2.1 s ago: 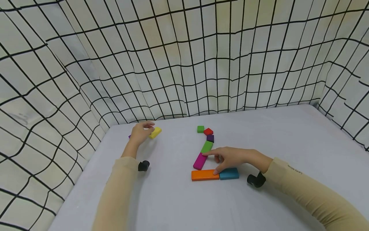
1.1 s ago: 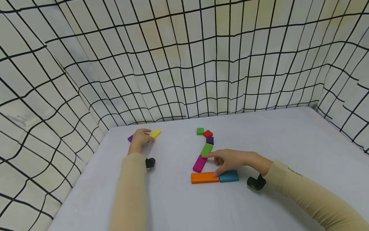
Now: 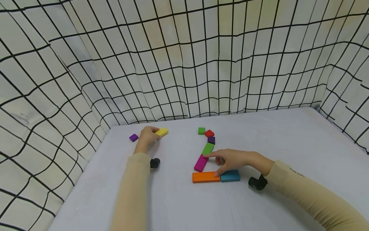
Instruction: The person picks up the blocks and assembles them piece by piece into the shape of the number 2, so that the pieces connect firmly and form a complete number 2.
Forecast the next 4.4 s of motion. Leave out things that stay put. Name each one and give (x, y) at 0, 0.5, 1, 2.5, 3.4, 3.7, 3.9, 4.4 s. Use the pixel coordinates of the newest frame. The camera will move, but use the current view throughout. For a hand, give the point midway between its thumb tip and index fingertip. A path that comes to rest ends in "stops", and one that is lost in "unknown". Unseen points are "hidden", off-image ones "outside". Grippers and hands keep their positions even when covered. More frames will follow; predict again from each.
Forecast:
yellow rectangular block: (161, 133) (170, 131) (179, 131) (191, 134) stops
left hand: (152, 134) (161, 132) (169, 131) (181, 134) stops

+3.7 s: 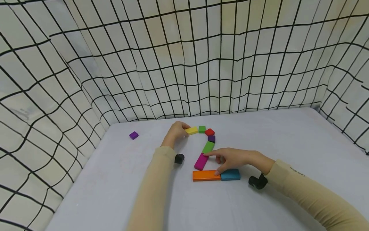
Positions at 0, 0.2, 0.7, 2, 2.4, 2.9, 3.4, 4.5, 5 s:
left hand: (182, 132) (182, 132) (182, 131) (174, 121) (169, 117) (157, 117) (135, 120) (126, 135) (126, 135)

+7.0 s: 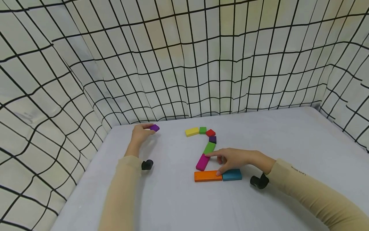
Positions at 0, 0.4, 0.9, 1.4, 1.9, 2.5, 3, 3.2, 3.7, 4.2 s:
small bright purple block: (155, 128) (159, 127) (167, 129) (172, 130) (176, 129) (179, 131) (180, 132) (180, 132) (181, 133) (182, 135)
left hand: (147, 128) (151, 128) (160, 129) (165, 129) (168, 129) (171, 131) (173, 132) (173, 132) (174, 134) (174, 135)

